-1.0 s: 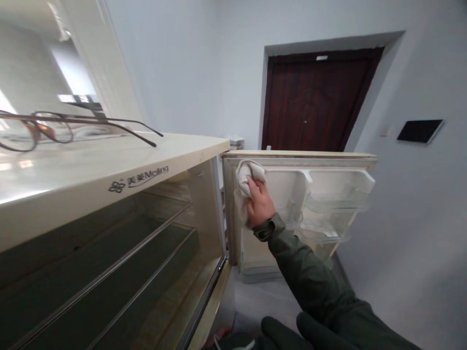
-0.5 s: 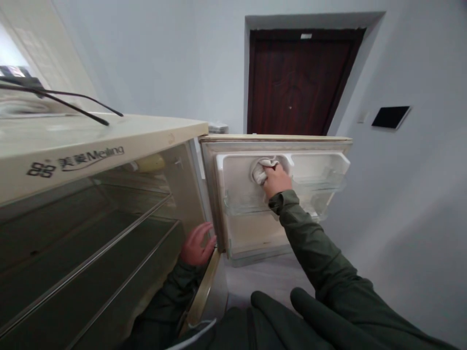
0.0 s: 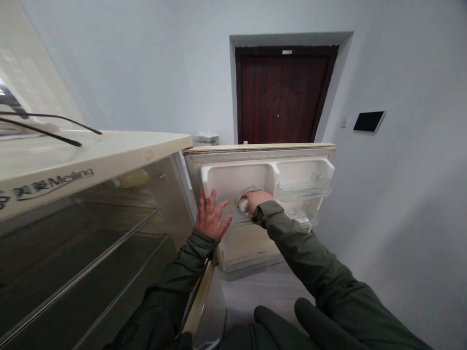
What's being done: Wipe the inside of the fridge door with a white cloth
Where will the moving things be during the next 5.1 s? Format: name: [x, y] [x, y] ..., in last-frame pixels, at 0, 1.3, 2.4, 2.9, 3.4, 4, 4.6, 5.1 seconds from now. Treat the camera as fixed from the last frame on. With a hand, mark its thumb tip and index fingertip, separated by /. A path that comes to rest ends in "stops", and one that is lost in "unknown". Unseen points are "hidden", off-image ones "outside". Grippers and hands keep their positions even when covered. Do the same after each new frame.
white cloth: [244, 202] [264, 246] [312, 176] [289, 209] [306, 211] [297, 210] [291, 253] [258, 233]
left hand: [229, 214]/[226, 201] [222, 213]/[226, 203] [262, 217]/[264, 212] [261, 219]/[262, 215] [264, 218]/[262, 215] [260, 221]/[259, 214] [249, 270]/[252, 264] [254, 270]/[257, 265]
right hand: [247, 206]/[243, 199] [263, 235]/[259, 238] [308, 177]/[304, 174] [291, 210]/[288, 203] [313, 201]/[305, 193] [305, 220]/[293, 215] [288, 249]/[284, 245] [262, 230]/[268, 219]

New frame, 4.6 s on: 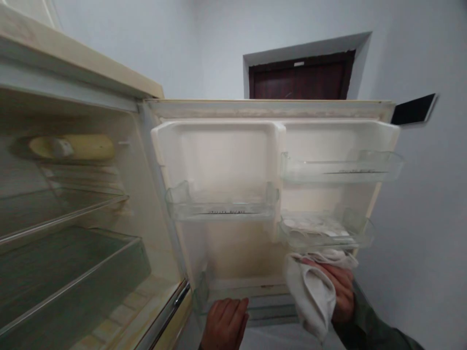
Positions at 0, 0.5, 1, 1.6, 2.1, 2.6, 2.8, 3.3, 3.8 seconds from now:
white cloth: [314, 290] [258, 248] [220, 232] [230, 268] [224, 282] [267, 280] [311, 247] [297, 277] [177, 331]
left hand: [241, 312]/[248, 302] [247, 315]/[254, 306] [249, 314]/[253, 308] [248, 319]/[253, 309] [248, 318]/[255, 308] [246, 319]/[254, 308] [245, 320]/[253, 308] [249, 318]/[256, 308] outside
right hand: [309, 281]/[300, 271] [263, 241]/[274, 227] [234, 242]/[222, 232] [238, 269]/[234, 264] [231, 301]/[225, 294] [279, 287]/[273, 291] [312, 253]/[313, 255] [309, 298]/[294, 294] [192, 292]/[181, 287]

